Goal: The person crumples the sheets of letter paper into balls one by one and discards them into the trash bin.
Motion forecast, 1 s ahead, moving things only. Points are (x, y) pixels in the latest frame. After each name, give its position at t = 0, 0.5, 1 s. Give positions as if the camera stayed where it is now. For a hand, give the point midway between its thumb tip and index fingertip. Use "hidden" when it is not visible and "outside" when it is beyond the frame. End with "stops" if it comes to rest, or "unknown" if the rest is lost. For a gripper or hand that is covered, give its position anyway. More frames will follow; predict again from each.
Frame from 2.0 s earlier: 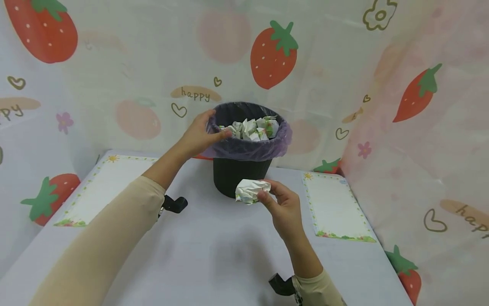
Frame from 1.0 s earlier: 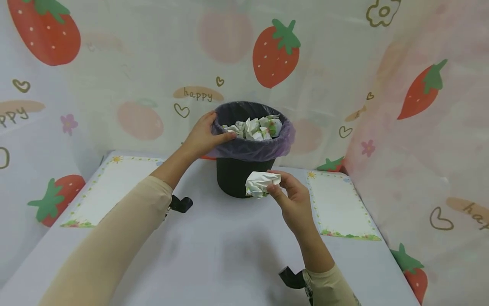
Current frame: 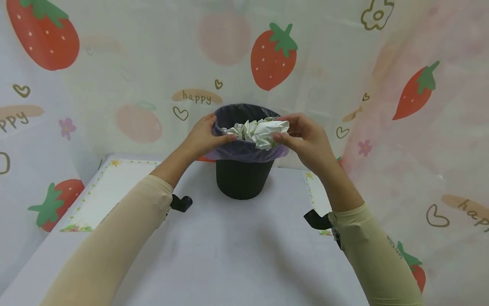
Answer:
crumpled letter paper ball: (269, 133) (263, 104) (254, 90)
right hand: (271, 132) (263, 104) (253, 88)

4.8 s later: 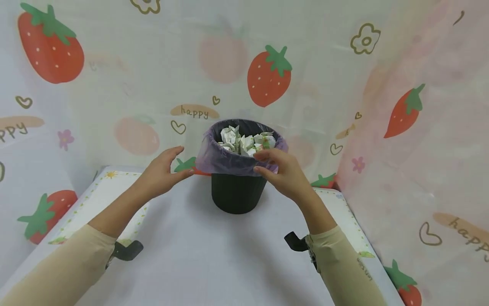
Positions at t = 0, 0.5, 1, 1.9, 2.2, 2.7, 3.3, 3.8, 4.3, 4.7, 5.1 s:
letter paper with decorated border: (102, 202) (102, 202) (102, 202) (102, 202) (102, 202) (126, 215) (131, 219) (136, 221) (150, 229) (163, 235) (170, 238)
left hand: (189, 159) (145, 181) (114, 203) (106, 223) (110, 226) (116, 233) (118, 236) (120, 242) (129, 251) (136, 257) (142, 256)
right hand: (251, 164) (239, 176) (213, 192) (168, 206) (165, 209) (153, 218) (152, 224) (159, 227) (174, 234) (187, 239) (195, 242)

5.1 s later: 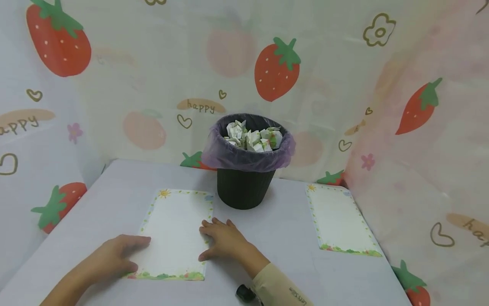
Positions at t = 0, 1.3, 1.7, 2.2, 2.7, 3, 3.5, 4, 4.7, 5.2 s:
letter paper with decorated border: (176, 232) (172, 236) (171, 235) (167, 235) (163, 234) (161, 229) (158, 221) (169, 207) (208, 198) (232, 204)
left hand: (149, 249) (145, 252) (145, 251) (143, 239) (138, 218) (132, 217) (125, 214) (132, 208) (170, 191) (209, 196)
right hand: (200, 237) (197, 212) (195, 213) (191, 215) (189, 210) (191, 207) (196, 205) (206, 206) (240, 201) (248, 201)

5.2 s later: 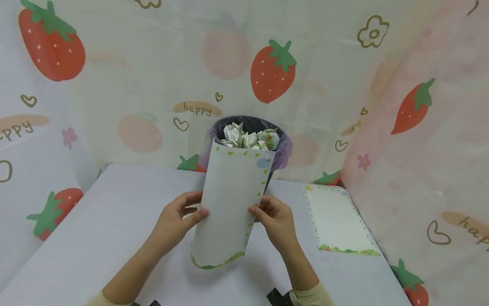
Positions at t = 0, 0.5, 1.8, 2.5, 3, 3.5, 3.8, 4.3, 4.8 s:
letter paper with decorated border: (231, 207) (239, 212) (228, 214) (238, 212) (235, 214) (227, 207) (230, 206) (241, 202) (236, 203)
left hand: (207, 199) (231, 210) (223, 204) (228, 209) (230, 211) (222, 203) (227, 210) (233, 210) (225, 206)
right hand: (247, 203) (242, 205) (232, 213) (241, 207) (233, 213) (232, 222) (225, 219) (230, 215) (231, 215)

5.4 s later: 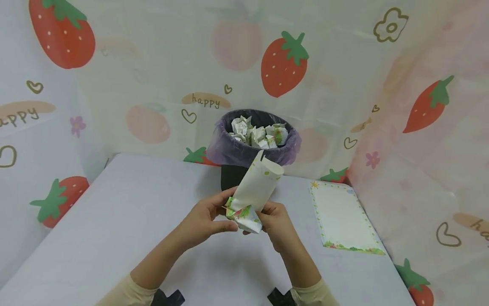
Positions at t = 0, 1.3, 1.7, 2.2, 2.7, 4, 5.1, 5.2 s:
letter paper with decorated border: (251, 196) (235, 194) (232, 197) (234, 200) (238, 210) (243, 217) (236, 220) (237, 219)
left hand: (237, 202) (234, 204) (234, 208) (230, 197) (237, 208) (243, 212) (235, 209) (237, 210)
right hand: (243, 206) (237, 204) (237, 205) (234, 212) (236, 214) (242, 210) (234, 217) (235, 217)

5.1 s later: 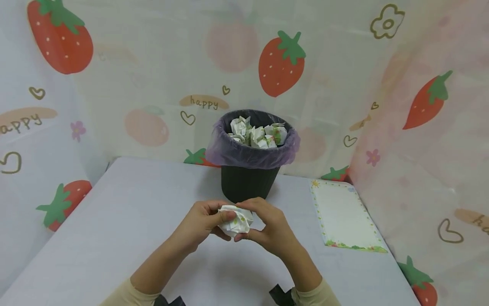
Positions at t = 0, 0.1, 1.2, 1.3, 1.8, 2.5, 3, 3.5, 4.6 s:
letter paper with decorated border: (236, 220) (237, 219) (236, 210) (234, 210) (238, 213) (238, 212) (238, 205) (245, 198) (248, 195)
left hand: (235, 210) (237, 210) (228, 207) (227, 206) (234, 214) (231, 209) (232, 200) (222, 180) (229, 129)
right hand: (234, 218) (235, 217) (236, 204) (236, 206) (243, 214) (240, 212) (243, 205) (249, 199) (253, 196)

